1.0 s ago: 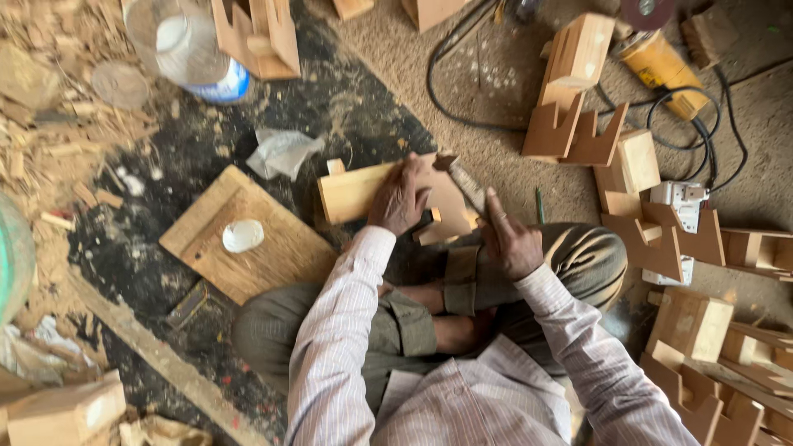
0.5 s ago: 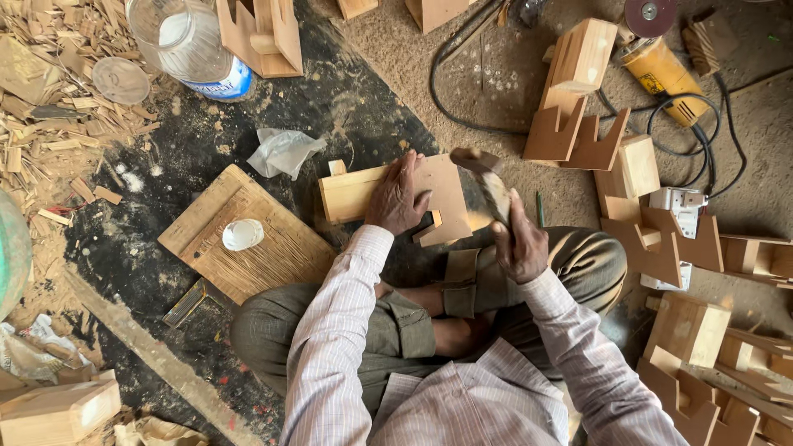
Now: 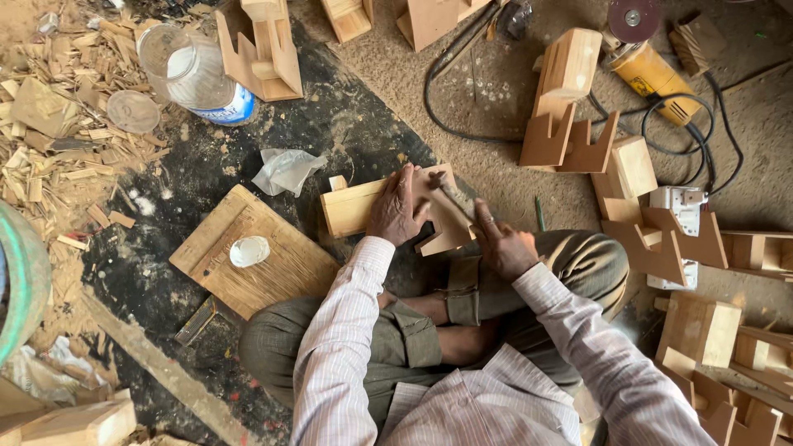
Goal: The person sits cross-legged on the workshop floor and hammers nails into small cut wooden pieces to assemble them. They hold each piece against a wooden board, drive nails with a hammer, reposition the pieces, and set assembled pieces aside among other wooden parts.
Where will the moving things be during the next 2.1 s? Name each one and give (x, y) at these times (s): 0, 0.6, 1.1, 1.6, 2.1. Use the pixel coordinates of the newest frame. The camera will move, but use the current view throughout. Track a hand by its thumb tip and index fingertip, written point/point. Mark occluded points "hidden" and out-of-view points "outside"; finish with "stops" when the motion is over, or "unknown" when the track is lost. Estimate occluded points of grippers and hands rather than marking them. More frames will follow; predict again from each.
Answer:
hammer with wooden handle: (457, 202) (453, 208) (483, 189) (477, 197) (477, 197)
left hand: (426, 205)/(406, 165) (427, 206)/(409, 165) (428, 201)/(411, 162) (420, 209)/(404, 182) (462, 308)/(467, 259)
right hand: (480, 236)/(481, 202) (476, 240)/(480, 206) (482, 199)/(512, 174) (572, 222)/(511, 202) (533, 266)/(447, 267)

